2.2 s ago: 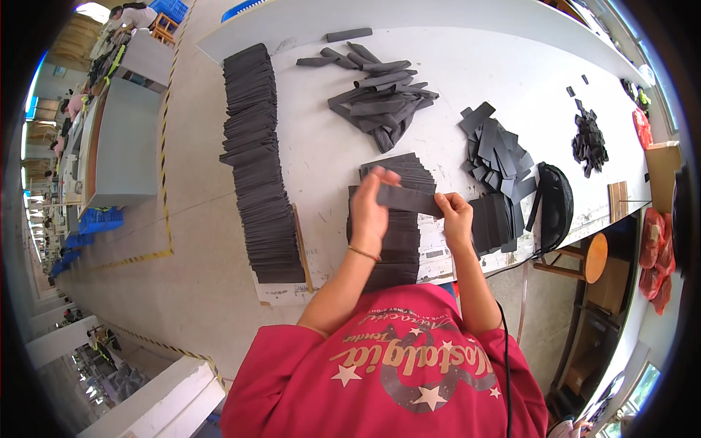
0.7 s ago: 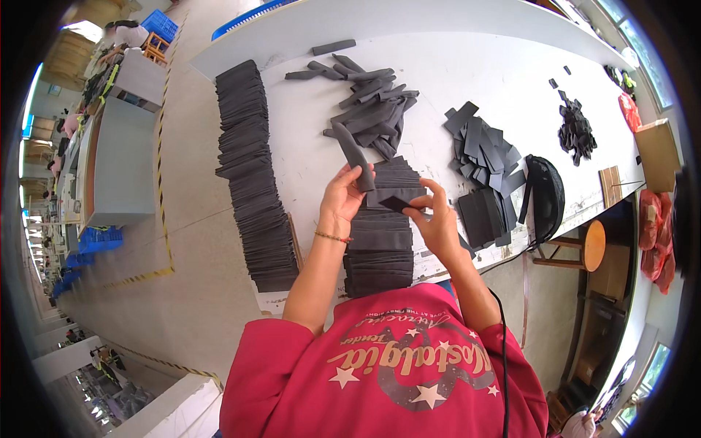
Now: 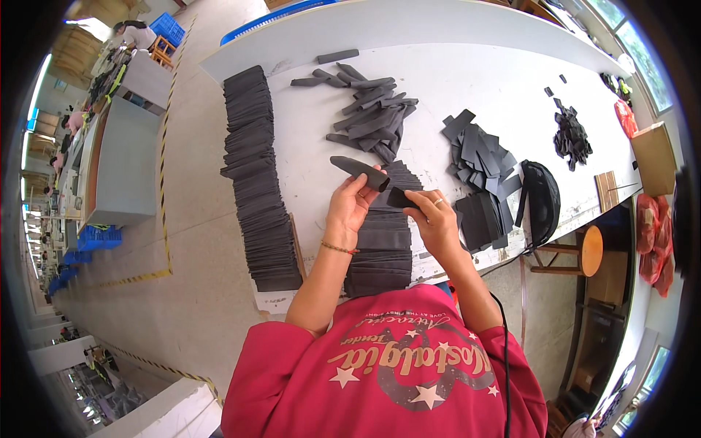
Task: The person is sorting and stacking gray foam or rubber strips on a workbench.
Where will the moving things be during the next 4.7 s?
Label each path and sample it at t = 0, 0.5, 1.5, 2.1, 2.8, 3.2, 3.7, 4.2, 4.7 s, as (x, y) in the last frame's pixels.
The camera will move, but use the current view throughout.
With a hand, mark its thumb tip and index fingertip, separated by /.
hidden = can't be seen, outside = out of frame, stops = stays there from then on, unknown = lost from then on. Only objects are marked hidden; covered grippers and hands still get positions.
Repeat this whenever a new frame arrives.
gray fabric sleeve: (360, 171) (365, 174) (343, 176) (330, 178) (355, 182) (354, 183) (356, 183) (351, 181) (355, 189)
flat dark insert strip: (407, 201) (406, 191) (391, 201) (383, 200) hidden hidden hidden hidden hidden
left hand: (362, 174)/(371, 169) (372, 178)/(379, 171) (376, 174)/(383, 164) (360, 173)/(376, 169) (357, 173)/(374, 166) (356, 175)/(374, 169) (358, 175)/(376, 170) (340, 166)/(360, 154) (323, 169)/(334, 164)
right hand: (409, 209)/(411, 192) (414, 200)/(412, 189) (390, 210)/(396, 189) (394, 210)/(396, 195) (395, 210)/(397, 204) (393, 207)/(394, 203) (394, 206)/(394, 203) (393, 193)/(396, 198) (390, 194)/(394, 190)

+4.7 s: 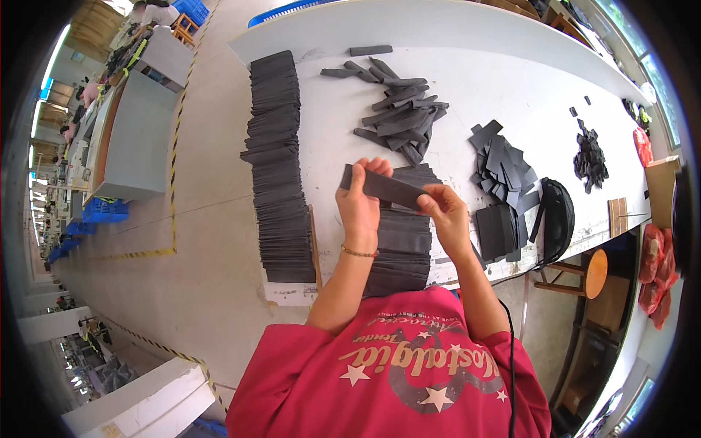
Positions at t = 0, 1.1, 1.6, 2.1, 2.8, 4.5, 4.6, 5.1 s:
gray fabric sleeve: (384, 188) (415, 207) (415, 207) (415, 207) (415, 207) hidden hidden hidden
gray fabric sleeve: (371, 137) (371, 137) (380, 127) (378, 163) (379, 167) (370, 169) (383, 179) (387, 186)
flat dark insert strip: hidden hidden (464, 248) (438, 211) (428, 219) (420, 206) (424, 214) hidden
left hand: (356, 164)/(366, 160) (365, 137)/(366, 138) (384, 120)/(378, 119) (373, 153)/(374, 157) (378, 171)/(379, 168) (408, 176)/(419, 175) (417, 187)/(430, 187) (412, 187)/(428, 186)
right hand: (420, 198)/(423, 194) (445, 217)/(449, 213) (465, 258)/(468, 248) (434, 223)/(448, 220) (425, 233)/(429, 216) (424, 221)/(432, 200) (421, 226)/(429, 211) (425, 225)/(431, 214)

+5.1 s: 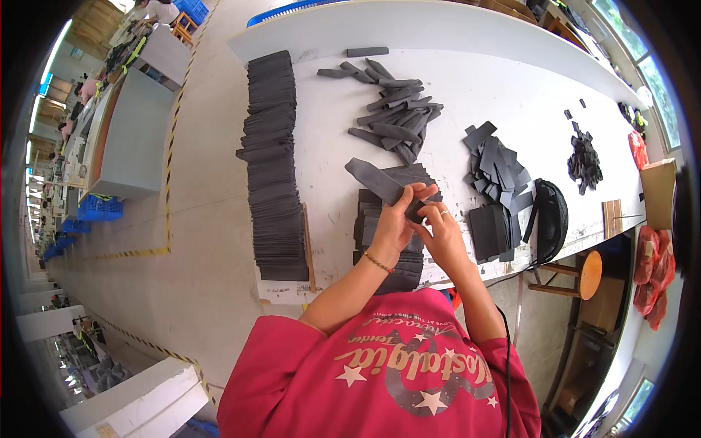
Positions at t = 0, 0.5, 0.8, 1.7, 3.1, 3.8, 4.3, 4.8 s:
gray fabric sleeve: (381, 185) (383, 185) (383, 186) (382, 180) (408, 207) stops
gray fabric sleeve: (394, 131) (394, 131) (394, 131) (394, 131) (397, 136) (368, 148) (382, 170) (391, 176)
flat dark insert strip: hidden hidden hidden hidden hidden (479, 227) (433, 206) (434, 211)
left hand: (406, 185)/(421, 185) (393, 176)/(410, 173) (395, 178)/(410, 174) (390, 168)/(409, 161) (386, 134)/(387, 123) (369, 146)/(372, 148) (384, 168)/(388, 168) (393, 175)/(393, 170)
right hand: (419, 224)/(425, 213) (419, 215)/(424, 211) (419, 214)/(423, 210) (427, 194)/(421, 197) (461, 227)/(467, 226) (479, 240)/(482, 237) (431, 223)/(442, 216) (439, 222)/(442, 208)

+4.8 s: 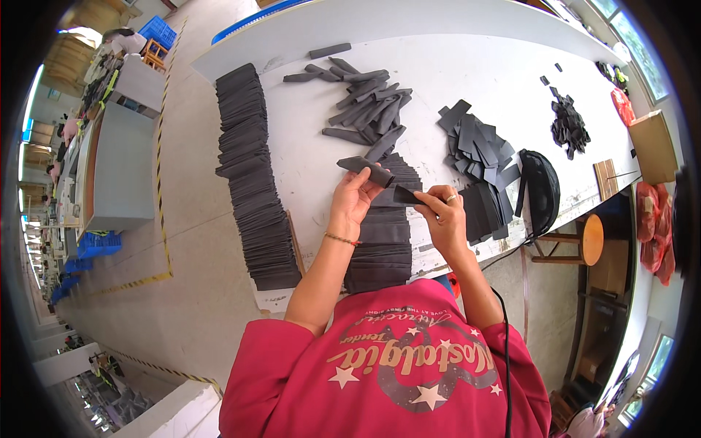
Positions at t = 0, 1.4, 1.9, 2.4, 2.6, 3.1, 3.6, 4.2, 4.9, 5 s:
gray fabric sleeve: (366, 170) (364, 167) (351, 173) (352, 178) (362, 177) (357, 177) (359, 177) (361, 185) (354, 183) (350, 184)
flat dark insert strip: (412, 198) (404, 189) (393, 202) (397, 200) (401, 196) hidden hidden hidden hidden hidden
left hand: (366, 169)/(367, 164) (383, 180)/(370, 165) (373, 171)/(386, 169) (367, 167)/(382, 165) (366, 165)/(383, 163) (366, 172)/(384, 169) (370, 174)/(386, 171) (337, 166)/(351, 158) (315, 166)/(329, 153) (302, 167)/(315, 154)
right hand: (418, 209)/(420, 194) (407, 200)/(406, 178) (393, 211)/(399, 198) (408, 218)/(410, 206) (405, 208)/(410, 203) (393, 205)/(394, 201) (391, 203)/(392, 200) (394, 210)/(394, 207) (390, 195)/(392, 195) (405, 193)/(407, 188)

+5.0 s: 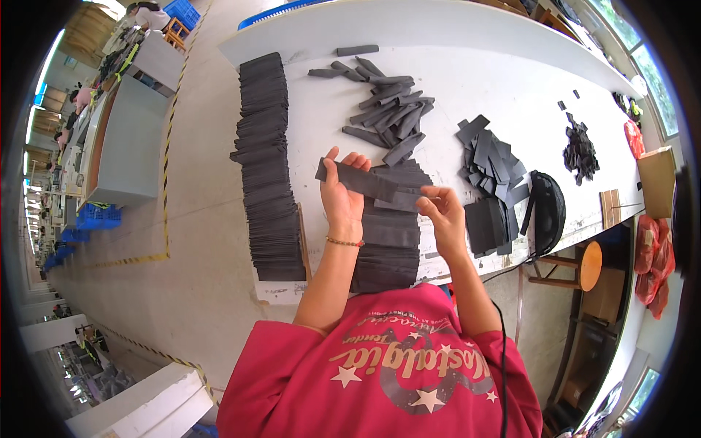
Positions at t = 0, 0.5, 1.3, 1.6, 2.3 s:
gray fabric sleeve: (367, 184) (379, 189) (400, 200) (403, 208) (397, 213)
left hand: (322, 161)/(337, 150) (315, 154)/(331, 148) (373, 194)/(374, 196) (373, 201)/(372, 203) (393, 157)/(388, 153)
right hand: (421, 199)/(423, 195) (411, 204)/(413, 200) (428, 207)/(428, 205) (430, 213)/(432, 209) (462, 239)/(469, 229)

